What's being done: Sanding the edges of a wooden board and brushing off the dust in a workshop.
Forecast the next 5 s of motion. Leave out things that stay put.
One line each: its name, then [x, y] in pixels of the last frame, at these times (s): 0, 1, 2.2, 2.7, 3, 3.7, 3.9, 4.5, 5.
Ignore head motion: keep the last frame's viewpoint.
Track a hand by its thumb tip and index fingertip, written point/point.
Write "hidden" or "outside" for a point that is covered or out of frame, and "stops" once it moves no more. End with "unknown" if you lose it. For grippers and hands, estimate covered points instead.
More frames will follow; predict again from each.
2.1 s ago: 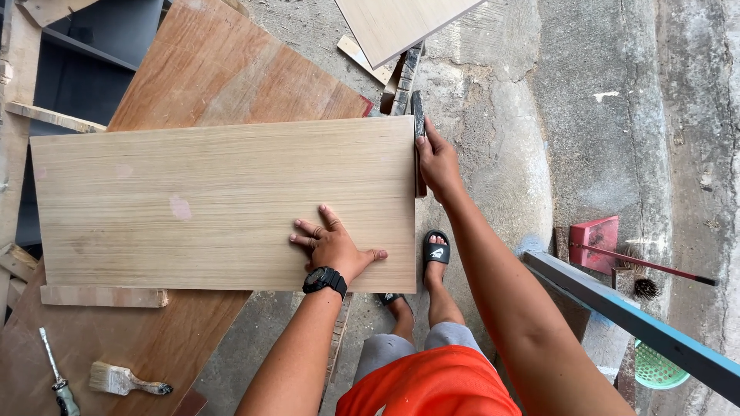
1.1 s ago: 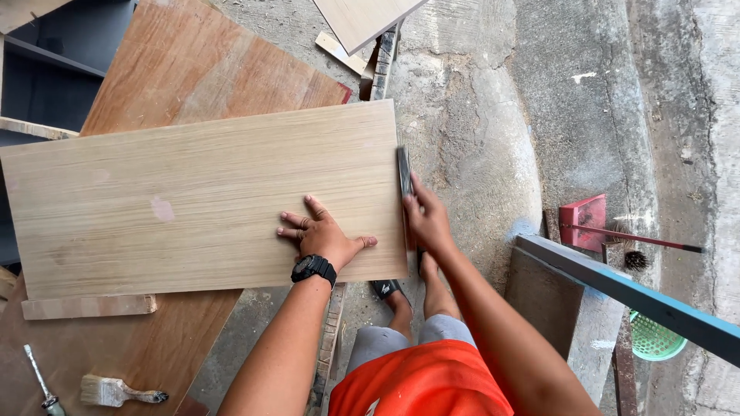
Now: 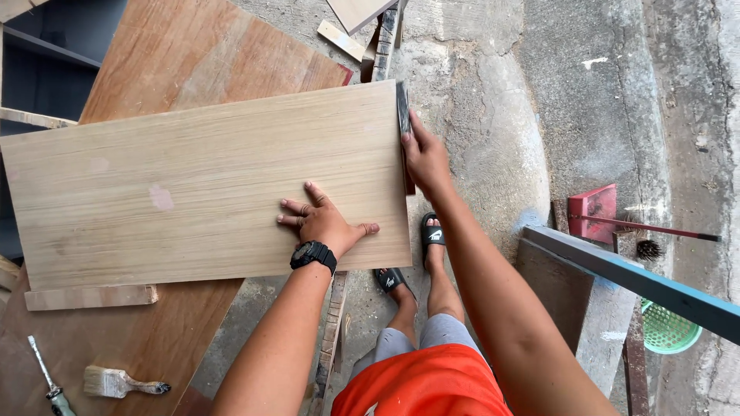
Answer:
wooden sanding block with dark sandpaper: [406, 136] [420, 272] [420, 282] [419, 268] [418, 247] [420, 274] [419, 262] [419, 268] [419, 282]
right hand: [407, 138]/[411, 111] [422, 273]/[426, 244] [422, 280]/[425, 251] [420, 266]/[425, 238] [417, 243]/[420, 218] [421, 270]/[425, 241] [419, 256]/[423, 230] [420, 264]/[425, 237] [420, 278]/[424, 248]

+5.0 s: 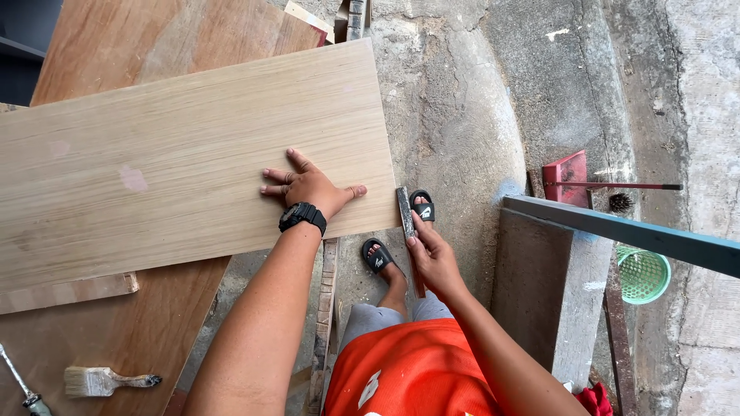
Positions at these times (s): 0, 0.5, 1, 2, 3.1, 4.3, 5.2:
wooden sanding block with dark sandpaper: [409, 240] [408, 229] [402, 201] [400, 180] [394, 133] [401, 185] [407, 227]
right hand: [410, 236]/[412, 206] [405, 225]/[408, 196] [401, 196]/[403, 170] [400, 177]/[403, 148] [394, 130]/[395, 97] [402, 186]/[404, 156] [410, 225]/[411, 198]

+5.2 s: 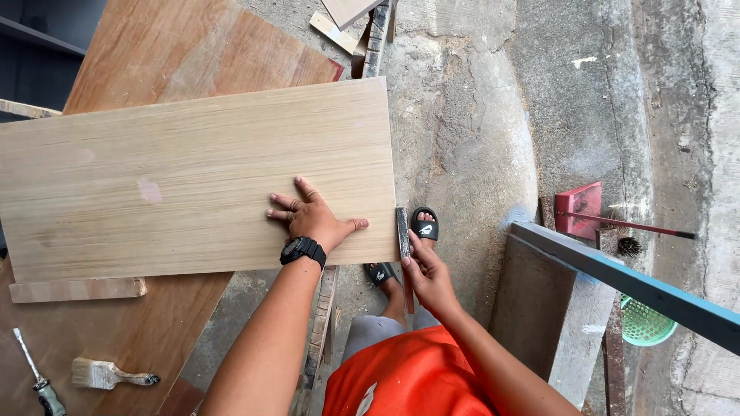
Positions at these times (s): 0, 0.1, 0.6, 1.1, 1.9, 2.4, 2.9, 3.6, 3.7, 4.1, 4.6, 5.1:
wooden sanding block with dark sandpaper: [405, 260] [403, 227] [399, 192] [397, 150] [399, 153] [405, 253] [388, 252] [385, 192] [394, 152] [378, 142] [371, 120] [436, 174]
left hand: [364, 221]/[294, 180] [365, 223]/[295, 181] [366, 221]/[292, 179] [365, 222]/[293, 180] [368, 224]/[292, 181] [362, 223]/[291, 181] [341, 235]/[293, 177] [324, 234]/[291, 180] [323, 235]/[291, 181] [323, 232]/[295, 182] [333, 237]/[296, 186] [336, 239]/[292, 184]
right hand: [408, 259]/[411, 232] [403, 225]/[407, 197] [399, 190]/[404, 161] [397, 147]/[401, 121] [399, 150]/[403, 125] [407, 250]/[411, 223] [389, 272]/[381, 251] [385, 211]/[376, 192] [393, 169]/[386, 151] [380, 163]/[370, 143] [374, 140]/[364, 119] [433, 177]/[438, 154]

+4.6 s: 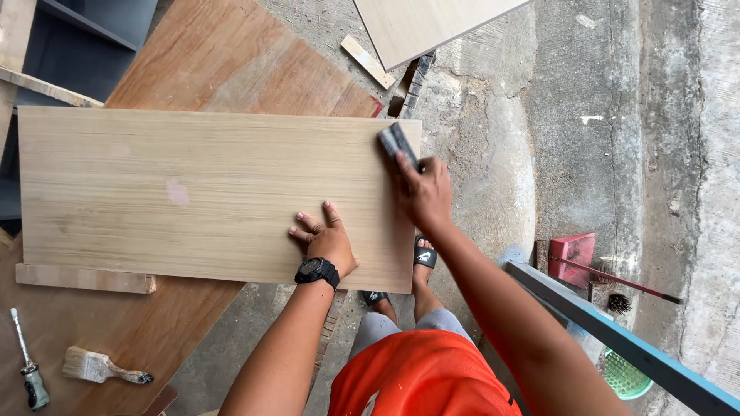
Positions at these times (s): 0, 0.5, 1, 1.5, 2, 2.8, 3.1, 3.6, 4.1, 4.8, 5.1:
wooden sanding block with dark sandpaper: [404, 157] [454, 214] [459, 279] [420, 311] [420, 306] [447, 260] [466, 260] [391, 273] [350, 267] [345, 273] [379, 290]
left hand: [349, 261]/[320, 207] [352, 263]/[318, 205] [351, 258]/[323, 213] [350, 302]/[332, 262] [350, 309]/[336, 261] [347, 310]/[334, 264] [358, 288]/[341, 261] [324, 258]/[303, 236] [207, 199]/[189, 181] [271, 209]/[235, 194] [327, 252]/[293, 230]
right hand: [403, 176]/[398, 156] [452, 216]/[458, 196] [463, 272]/[467, 254] [424, 302]/[428, 281] [411, 292]/[419, 274] [447, 251]/[453, 236] [467, 253]/[468, 234] [383, 269]/[378, 241] [343, 264]/[344, 239] [337, 271]/[339, 244] [373, 287]/[370, 260]

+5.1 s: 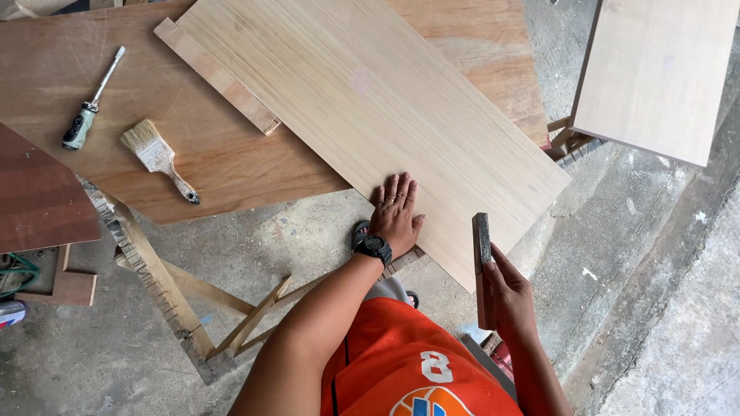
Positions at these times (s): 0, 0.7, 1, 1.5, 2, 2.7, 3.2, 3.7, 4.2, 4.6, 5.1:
wooden sanding block with dark sandpaper: [484, 270] [528, 330] [529, 341] [513, 324] [421, 290] [313, 273] [209, 326] [196, 306] [203, 289] [248, 270] [339, 240]
worn paintbrush: [158, 157] [158, 157] [158, 157] [158, 157] [158, 157] [158, 157] [162, 158] [164, 178] [196, 235] [250, 238] [554, 294]
left hand: [425, 216]/[415, 180] [422, 276]/[422, 272] [443, 283]/[436, 279] [449, 303]/[444, 298] [412, 283]/[415, 265] [317, 260]/[316, 248] [174, 323]/[219, 310] [175, 300]/[198, 294] [182, 280]/[206, 279] [237, 251]/[256, 259] [341, 218]/[351, 237]
right hand: [489, 264]/[488, 244] [539, 327]/[540, 312] [541, 339]/[541, 322] [528, 322]/[512, 309] [434, 278]/[418, 269] [336, 251]/[333, 240] [177, 197]/[195, 171] [186, 179]/[192, 167] [216, 211]/[216, 212] [274, 220]/[277, 217] [553, 292]/[551, 288]

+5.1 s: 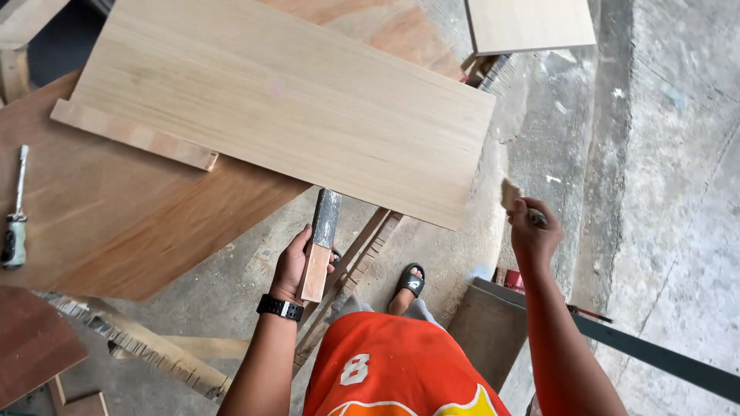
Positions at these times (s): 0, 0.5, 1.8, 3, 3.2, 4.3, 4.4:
wooden sanding block with dark sandpaper: [320, 245] [360, 216] [361, 221] [366, 218] [362, 218] [331, 243] [327, 244]
worn paintbrush: [519, 203] [484, 213] [475, 125] [435, 139] [547, 135] [461, 223] [490, 219]
left hand: [312, 225]/[329, 238] [355, 198]/[366, 209] [357, 201]/[362, 212] [363, 201]/[364, 206] [359, 200]/[361, 202] [321, 230]/[327, 227] [316, 229]/[324, 228]
right hand: [519, 204]/[516, 201] [479, 217]/[478, 214] [474, 132]/[474, 128] [440, 141]/[438, 135] [535, 133]/[534, 131] [471, 221]/[469, 218] [502, 215]/[502, 213]

